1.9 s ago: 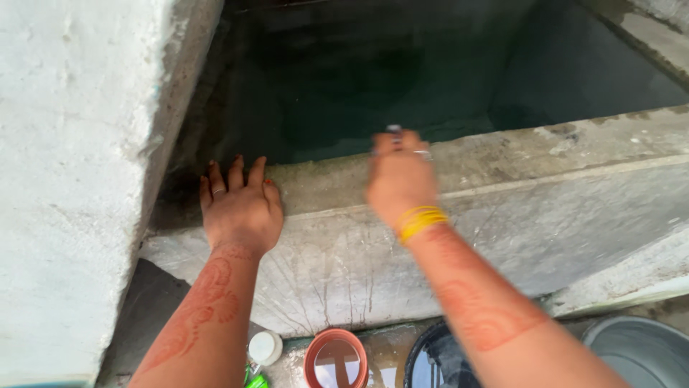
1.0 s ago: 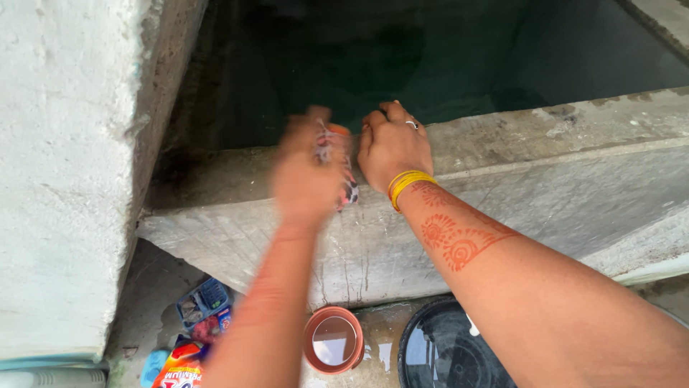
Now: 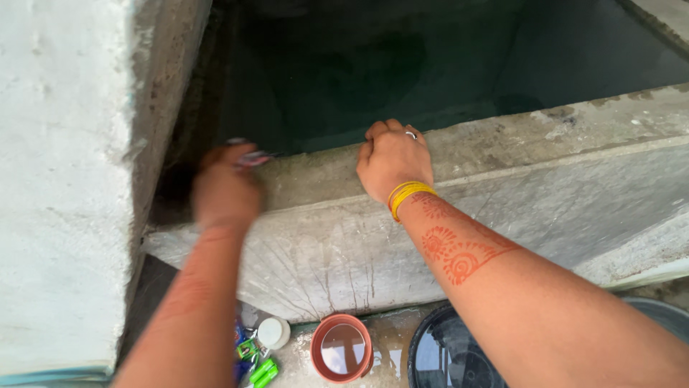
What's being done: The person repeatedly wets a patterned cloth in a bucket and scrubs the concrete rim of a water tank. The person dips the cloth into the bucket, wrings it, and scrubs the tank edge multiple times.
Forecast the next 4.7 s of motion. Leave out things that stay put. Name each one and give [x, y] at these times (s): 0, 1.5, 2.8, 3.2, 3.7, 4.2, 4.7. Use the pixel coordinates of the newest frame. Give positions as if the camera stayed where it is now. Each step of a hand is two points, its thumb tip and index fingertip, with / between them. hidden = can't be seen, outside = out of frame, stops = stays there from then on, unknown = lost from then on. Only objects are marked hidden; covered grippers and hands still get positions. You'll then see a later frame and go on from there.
pink and black leopard-print cloth: [250, 157] [411, 147] [336, 140] [388, 118] [447, 139] [306, 179] [311, 168]
left hand: [246, 166]/[252, 148] [295, 154]/[294, 158] [296, 157]/[300, 160] [300, 157]/[301, 158] [293, 156]/[297, 156] [288, 157]/[292, 158] [286, 160]/[291, 160]
right hand: [368, 142]/[370, 140] [424, 138]/[420, 107] [348, 168]/[334, 150] [385, 143]/[377, 125] [439, 146]/[452, 124] [312, 187]/[312, 168] [345, 154]/[349, 138]

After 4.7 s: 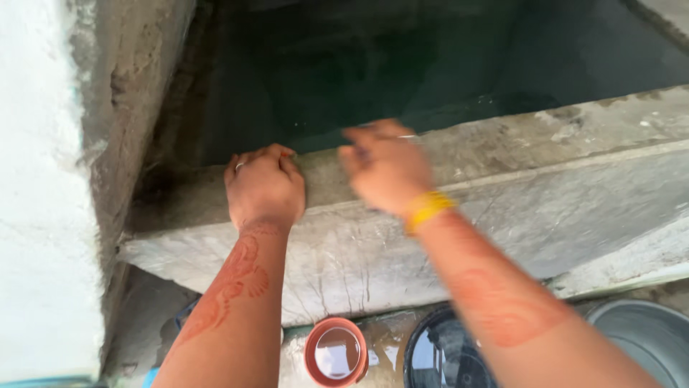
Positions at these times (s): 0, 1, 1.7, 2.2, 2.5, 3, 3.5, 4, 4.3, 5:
pink and black leopard-print cloth: [313, 166] [322, 140] [287, 139] [354, 128] [282, 143] [344, 124] [352, 128] [292, 132] [356, 134] [321, 129]
left hand: [284, 158]/[289, 157] [285, 153]/[289, 155] [272, 149]/[274, 154] [271, 150]/[275, 150] [267, 153]/[270, 154] [263, 149]/[271, 148] [271, 152]/[274, 150] [279, 151]/[278, 149] [292, 155]/[277, 151] [294, 152]/[284, 150]
right hand: [349, 152]/[353, 133] [325, 160]/[313, 142] [286, 165]/[282, 150] [356, 155]/[345, 139] [285, 165]/[276, 144] [344, 150]/[338, 125] [349, 150]/[344, 126] [295, 153]/[288, 131] [359, 146]/[350, 124] [323, 154]/[317, 127]

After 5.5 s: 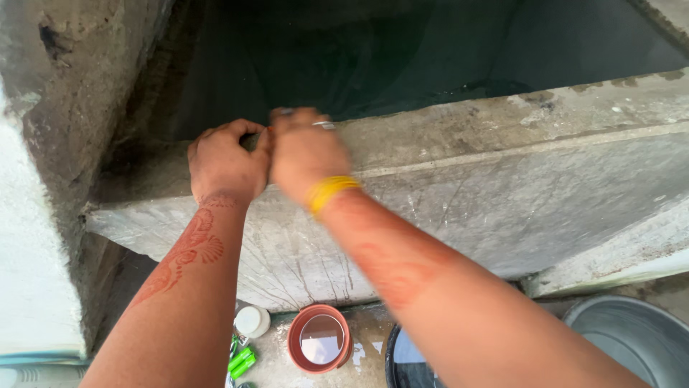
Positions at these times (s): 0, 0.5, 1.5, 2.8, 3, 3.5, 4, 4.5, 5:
pink and black leopard-print cloth: [284, 113] [425, 115] [391, 119] [305, 305] [309, 307] [344, 330] [338, 308] stops
left hand: [269, 133]/[261, 134] [259, 135]/[262, 133] [267, 138]/[271, 140] [296, 311]/[301, 307] [305, 308]/[294, 301] [332, 321]/[333, 317] [346, 324]/[343, 313] [338, 313]/[341, 301] [330, 291]/[337, 288]
right hand: [289, 142]/[285, 115] [417, 131]/[419, 98] [380, 145]/[379, 120] [306, 287]/[315, 268] [317, 300]/[322, 285] [350, 327]/[345, 325] [344, 325]/[343, 324] [342, 316]/[340, 309] [331, 306]/[330, 306]

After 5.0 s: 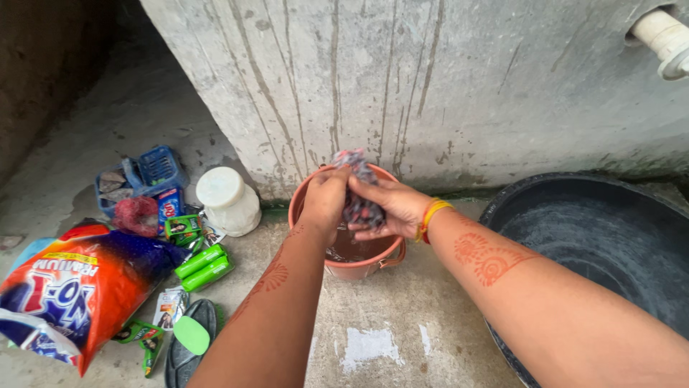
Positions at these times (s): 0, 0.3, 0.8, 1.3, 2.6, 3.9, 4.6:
pink and black leopard-print cloth: [360, 194] [377, 198] [362, 199] [354, 202] [354, 179] outside hidden
left hand: [346, 167]/[353, 174] [345, 226]/[357, 173] [342, 198]/[355, 168] [350, 214]/[344, 203] [335, 176]/[332, 152] [394, 12]/outside unknown
right hand: [352, 180]/[343, 193] [365, 207]/[366, 193] [367, 226]/[368, 213] [364, 194]/[347, 183] [368, 175]/[358, 168] outside unknown

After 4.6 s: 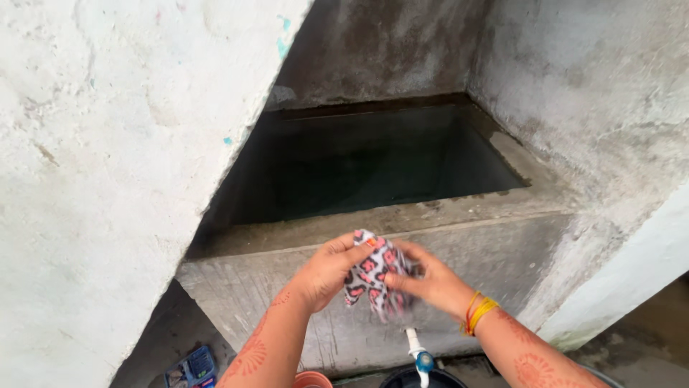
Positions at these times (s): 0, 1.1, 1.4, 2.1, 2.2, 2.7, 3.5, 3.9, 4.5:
pink and black leopard-print cloth: [378, 275] [374, 235] [375, 220] [390, 199] [396, 198] [394, 195] [366, 188] [372, 189] [364, 186]
left hand: [373, 241]/[382, 244] [346, 231]/[339, 221] [343, 202]/[341, 193] [377, 185]/[384, 195] [383, 186]/[387, 188] [372, 187]/[346, 183] [337, 202]/[333, 196] [329, 197]/[326, 194] [328, 197]/[328, 198]
right hand: [389, 279]/[390, 247] [405, 232]/[415, 223] [415, 237]/[390, 233] [397, 185]/[388, 184] [397, 184]/[393, 182] [398, 189]/[398, 190] [357, 206]/[354, 185] [375, 199]/[371, 178] [361, 201]/[360, 181]

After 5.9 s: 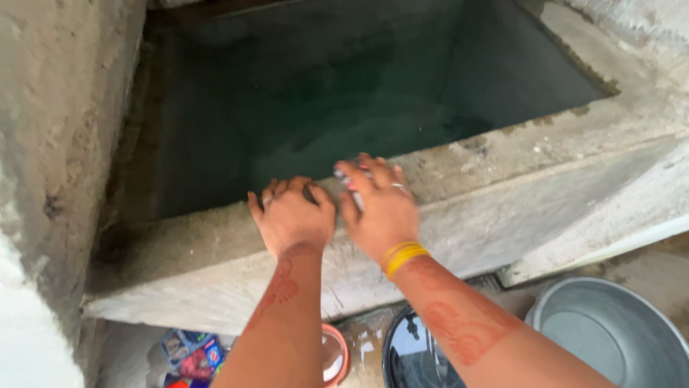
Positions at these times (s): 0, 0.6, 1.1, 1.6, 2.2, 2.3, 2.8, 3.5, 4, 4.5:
pink and black leopard-print cloth: [350, 181] [426, 156] [450, 147] [356, 178] [340, 181] [367, 172] [339, 172] [389, 167] [337, 177] [384, 147]
right hand: [348, 197]/[343, 167] [422, 180]/[421, 139] [440, 153]/[444, 134] [366, 191]/[359, 167] [351, 200]/[339, 171] [380, 188]/[365, 167] [361, 187]/[358, 175] [394, 190]/[390, 158] [338, 209]/[325, 176] [373, 183]/[370, 156]

